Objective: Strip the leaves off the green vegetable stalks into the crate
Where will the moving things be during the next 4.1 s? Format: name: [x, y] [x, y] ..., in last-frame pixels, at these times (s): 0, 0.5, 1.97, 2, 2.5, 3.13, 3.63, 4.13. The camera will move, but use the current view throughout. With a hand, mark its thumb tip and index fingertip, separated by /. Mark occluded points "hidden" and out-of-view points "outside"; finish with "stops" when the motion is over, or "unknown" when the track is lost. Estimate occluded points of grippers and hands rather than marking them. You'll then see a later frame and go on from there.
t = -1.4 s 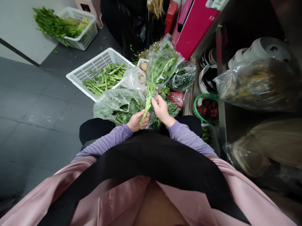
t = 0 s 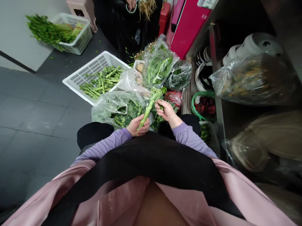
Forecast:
green broccolini stalk: [149, 109] [147, 105] [114, 68] [113, 67] hidden hidden hidden hidden
green broccolini stalk: hidden hidden hidden hidden hidden [145, 105] [155, 100] [150, 100]
right hand: [159, 101]/[160, 102] [148, 109]/[153, 107] [177, 94]/[178, 95] unknown

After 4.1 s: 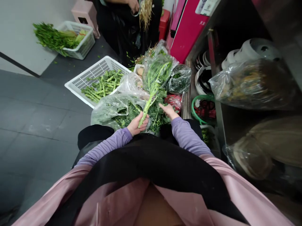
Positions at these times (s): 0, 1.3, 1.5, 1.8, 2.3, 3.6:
green broccolini stalk: [149, 104] [141, 105] [144, 107] [147, 107] [144, 109] [149, 108]
left hand: [144, 111]/[148, 117] [138, 108]/[143, 114] [142, 112]/[145, 118] [143, 116]/[148, 123] [142, 114]/[145, 122] [147, 120]/[148, 124]
right hand: [160, 100]/[163, 104] [152, 111]/[154, 114] unknown

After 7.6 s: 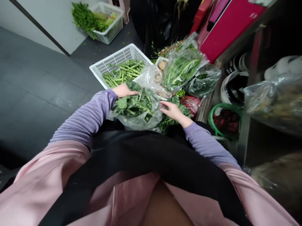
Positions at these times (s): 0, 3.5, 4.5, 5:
green broccolini stalk: hidden [157, 92] [168, 104] [169, 105]
green broccolini stalk: hidden [147, 86] [157, 95] [157, 97]

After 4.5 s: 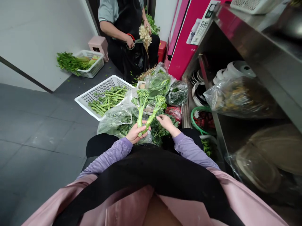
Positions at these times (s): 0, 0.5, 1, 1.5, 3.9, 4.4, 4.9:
green broccolini stalk: [141, 110] [142, 112] [145, 113] [141, 110] [136, 106] [142, 116] [138, 113]
left hand: [147, 125]/[147, 122] [146, 128]/[147, 125] [146, 131]/[148, 129] [149, 126]/[146, 122] [141, 119]/[137, 118] [143, 121]/[144, 124] [136, 115]/[140, 121]
right hand: [155, 116]/[158, 118] [157, 110]/[161, 112] [157, 110]/[159, 111] [155, 112]/[159, 111] [173, 116]/[173, 113] [151, 110]/[151, 111] [155, 117]/[159, 117]

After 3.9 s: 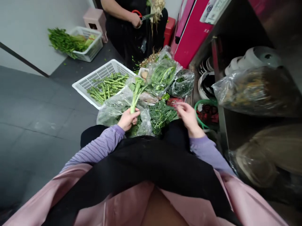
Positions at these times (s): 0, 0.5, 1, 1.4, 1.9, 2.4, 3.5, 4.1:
green broccolini stalk: [135, 97] [141, 108] [137, 105] [146, 110] [147, 111] [149, 113] [148, 110] [151, 109]
left hand: [140, 111]/[136, 110] [143, 114]/[144, 117] [136, 107]/[140, 114] [144, 114]/[145, 122] [143, 116]/[145, 126] [147, 118]/[148, 125] [144, 117]/[147, 123] [148, 122]/[144, 122]
right hand: [175, 110]/[176, 107] [151, 102]/[152, 103] [155, 110]/[159, 110] [149, 104]/[151, 106] [152, 102]/[154, 107] [150, 108]/[154, 111] [149, 109]/[152, 108] [150, 107]/[155, 109]

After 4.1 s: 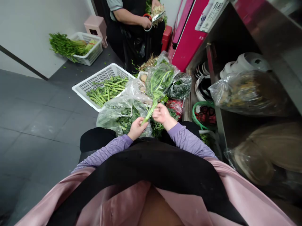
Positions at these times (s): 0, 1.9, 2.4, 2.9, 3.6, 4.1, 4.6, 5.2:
green broccolini stalk: hidden hidden [156, 109] [133, 105] [154, 108] [141, 105] [143, 109] [149, 113]
right hand: [151, 108]/[155, 110] [167, 127]/[165, 123] [157, 106]/[154, 115] unknown

